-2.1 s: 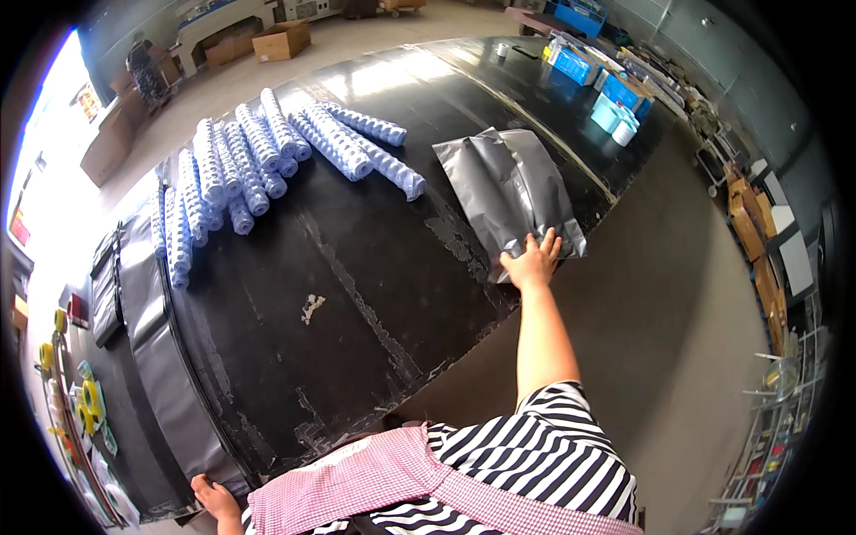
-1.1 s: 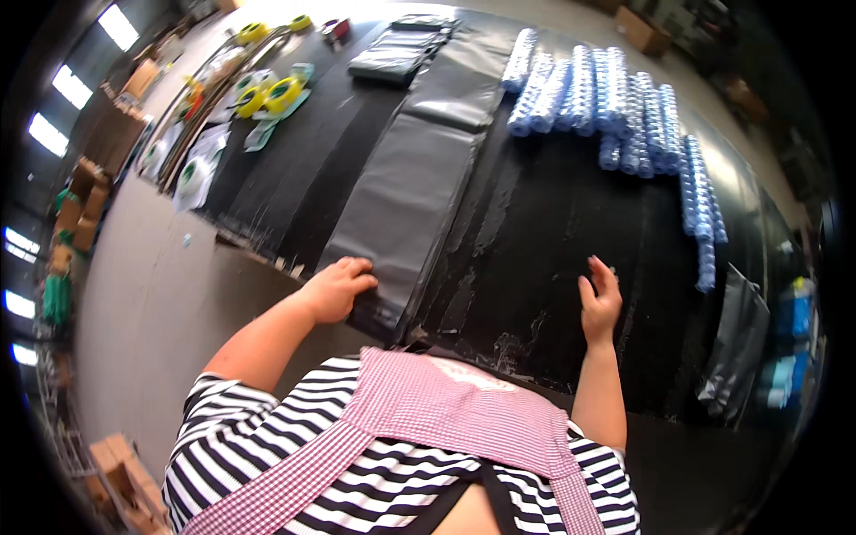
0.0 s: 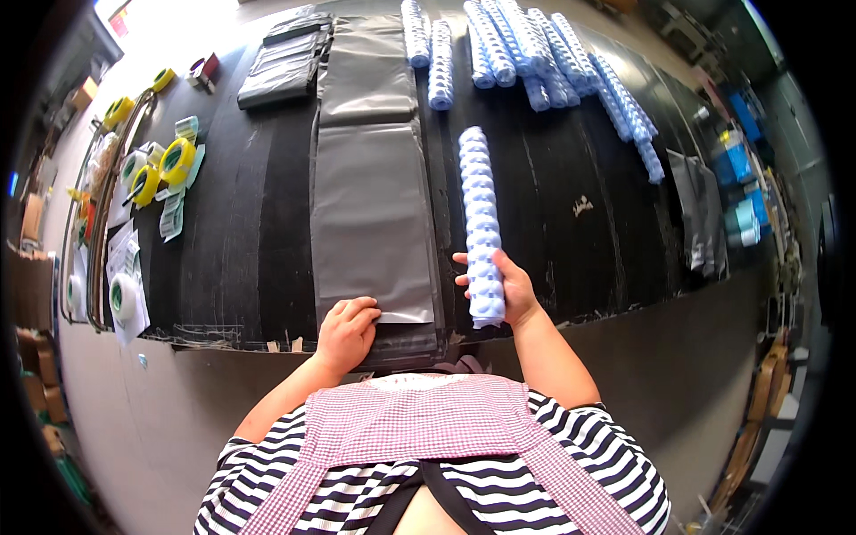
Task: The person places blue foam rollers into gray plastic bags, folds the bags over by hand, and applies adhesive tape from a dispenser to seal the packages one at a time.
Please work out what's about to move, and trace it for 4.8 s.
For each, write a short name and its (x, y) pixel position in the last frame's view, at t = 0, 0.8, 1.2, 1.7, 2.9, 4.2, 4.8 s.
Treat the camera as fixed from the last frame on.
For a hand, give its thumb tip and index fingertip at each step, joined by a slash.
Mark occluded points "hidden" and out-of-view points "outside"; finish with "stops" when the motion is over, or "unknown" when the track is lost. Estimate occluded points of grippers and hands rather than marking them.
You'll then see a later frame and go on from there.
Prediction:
blue foam roller: (480, 225) (500, 266) (493, 284) (427, 378) (383, 334) hidden hidden
left hand: (371, 323)/(377, 314) (367, 317)/(376, 308) (366, 310)/(374, 302) (366, 292)/(370, 285) (358, 313)/(358, 274) (339, 311)/(329, 295) (345, 321)/(343, 296)
right hand: (498, 250)/(474, 242) (495, 324)/(514, 277) (492, 337)/(507, 285) (470, 425)/(469, 390) (382, 378)/(408, 313) (426, 319)/(427, 327) (453, 311)/(463, 303)

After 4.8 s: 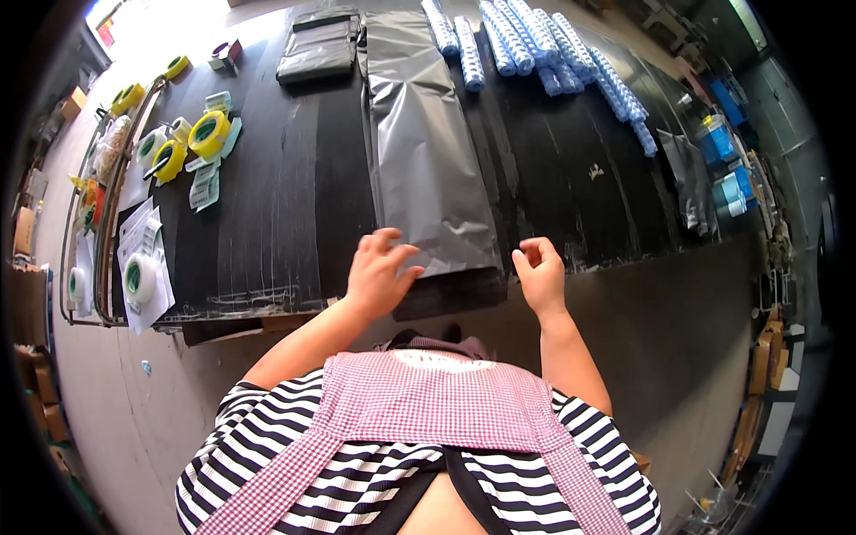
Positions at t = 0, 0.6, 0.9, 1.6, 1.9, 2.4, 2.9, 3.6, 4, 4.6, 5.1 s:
gray plastic mailer bag: (420, 127) (421, 112) (418, 102) (420, 106) (421, 100) (428, 136) (426, 166) (427, 174) stops
left hand: (413, 271)/(414, 244) (457, 259)/(464, 226) (462, 254)/(470, 228) (438, 107)/(421, 93) (430, 109)/(415, 96) (346, 145)/(343, 133) (398, 210)/(400, 220) (395, 238)/(385, 231) (393, 241)/(377, 229) (493, 284)/(492, 277) (481, 296)/(480, 293)
right hand: (513, 255)/(521, 249) (448, 83)/(456, 81) (431, 42)/(429, 50) (428, 8)/(423, 9) (450, 43)/(430, 35) (446, 148)/(418, 135) (484, 209)/(474, 195) (475, 227)/(473, 207) (491, 260)/(496, 243) (501, 292)/(487, 286) (486, 269)/(485, 279)

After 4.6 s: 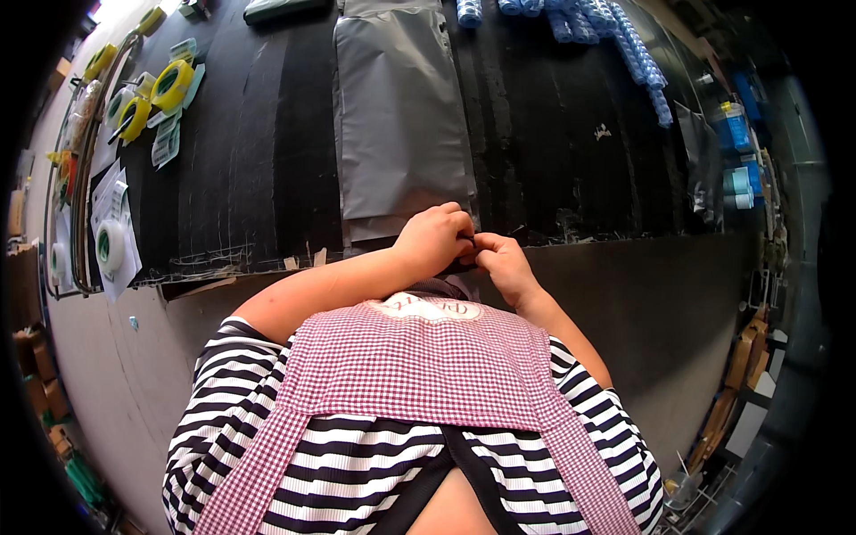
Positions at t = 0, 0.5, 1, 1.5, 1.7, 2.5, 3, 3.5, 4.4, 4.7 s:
gray plastic mailer bag: (401, 123) (400, 121) (394, 121) (395, 119) (398, 119) (399, 118) (399, 112) (397, 114) (399, 101) (536, 136)
left hand: (468, 246)/(468, 237) (452, 259)/(452, 256) (254, 379)/(250, 371) (334, 221)/(352, 203) (341, 220)/(358, 204) (359, 238)/(368, 233) (359, 200)/(345, 224) (358, 201)/(350, 200) (343, 222)/(347, 207) (353, 251)/(358, 234)
right hand: (477, 255)/(461, 247) (462, 226)/(461, 237) (493, 214)/(485, 205) (467, 205)/(453, 199) (468, 202)/(460, 200) (469, 218)/(462, 217) (462, 186)/(470, 210) (453, 188)/(468, 188) (402, 152)/(428, 95) (562, 186)/(530, 129)

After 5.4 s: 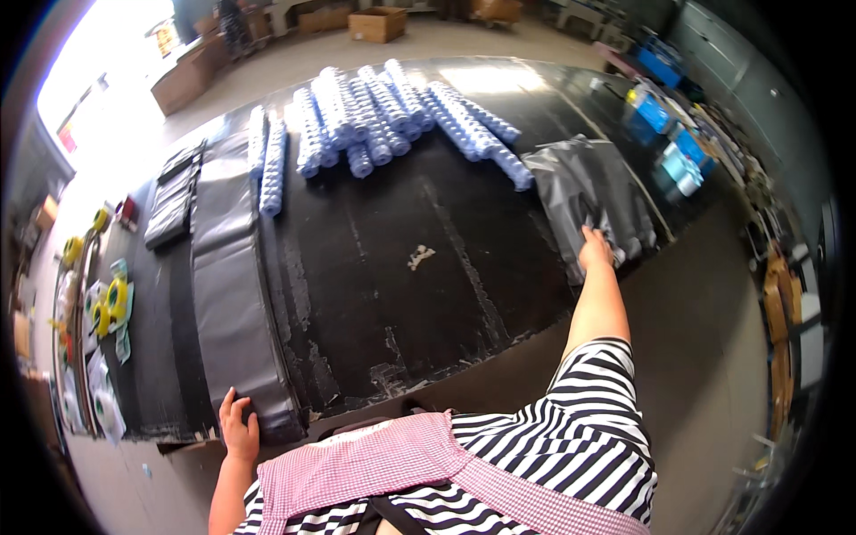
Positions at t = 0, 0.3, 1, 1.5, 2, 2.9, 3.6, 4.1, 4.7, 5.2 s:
blue foam roller: (464, 119) (464, 119) (435, 142) (366, 252) (290, 351) (267, 340) (289, 325) (294, 327) (286, 327) (286, 327)
left hand: (253, 419)/(247, 404) (252, 424)/(245, 409) (257, 434)/(250, 416) (258, 422)/(249, 404) (255, 429)/(253, 405) (265, 413)/(264, 406) (274, 410)/(272, 402) (275, 410)/(273, 398) (275, 411)/(274, 399) (147, 410)/(145, 400)
right hand: (587, 248)/(585, 224) (511, 188)/(520, 165) (457, 189)/(442, 184) (390, 278)/(361, 283) (329, 353)/(307, 350) (303, 340)/(302, 332) (328, 321)/(325, 306) (362, 343)/(366, 328) (369, 346)/(377, 332) (218, 416)/(207, 404)

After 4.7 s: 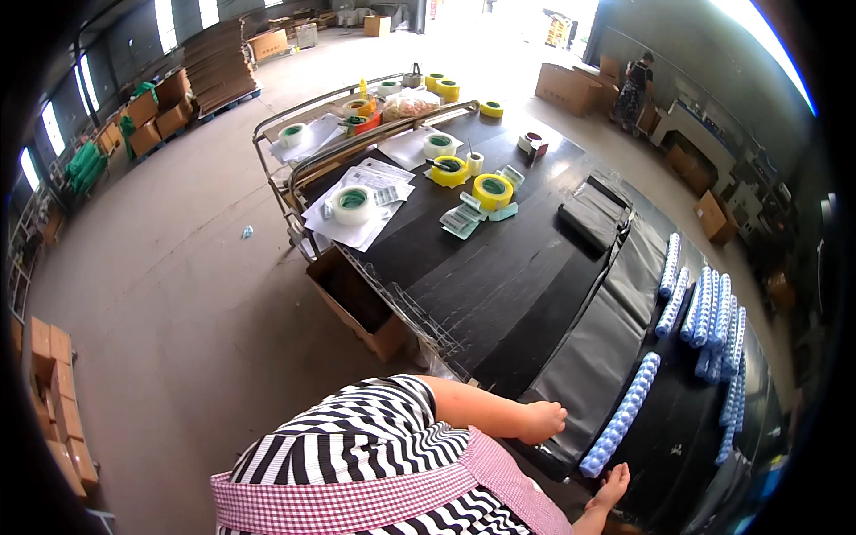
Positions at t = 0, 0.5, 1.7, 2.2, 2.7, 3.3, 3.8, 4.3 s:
yellow-orange tape dispenser: (358, 110) (358, 110) (361, 112) (395, 90) (460, 288) (501, 459) (515, 476) (583, 489)
left hand: (540, 435)/(547, 427) (462, 302)/(473, 296) (363, 130)/(359, 120) (402, 123)/(400, 109) (415, 307)/(431, 302) (502, 442)/(504, 441) (524, 459)/(519, 457) (617, 434)/(614, 434)
right hand: (620, 467)/(623, 462) (530, 400)/(535, 384) (384, 291)/(395, 276) (390, 267)/(408, 259) (438, 317)/(472, 320) (475, 462)/(510, 474) (467, 490)/(518, 496) (530, 516)/(575, 503)

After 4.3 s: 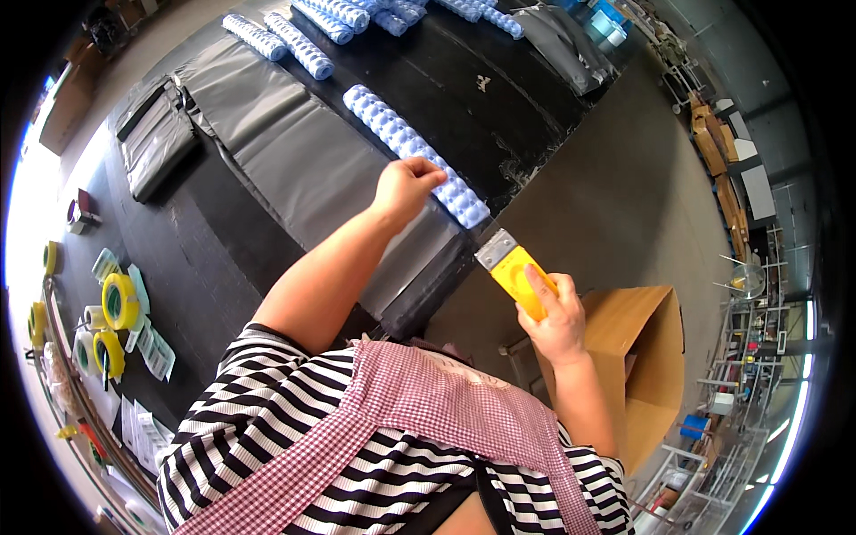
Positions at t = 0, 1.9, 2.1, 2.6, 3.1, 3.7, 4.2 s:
yellow-orange tape dispenser: (522, 277) (583, 235) (590, 237) (597, 215) (592, 201) (548, 223) (209, 413)
left hand: (444, 178)/(441, 180) (478, 199)/(468, 203) (469, 199)/(473, 192) (475, 226)/(474, 209) (482, 216)/(475, 210) (480, 217)/(488, 208) (257, 367)/(252, 349)
right hand: (523, 308)/(528, 268) (575, 257)/(568, 229) (578, 258)/(579, 229) (579, 241)/(583, 210) (595, 217)/(588, 184) (579, 204)/(544, 189) (308, 317)/(300, 297)

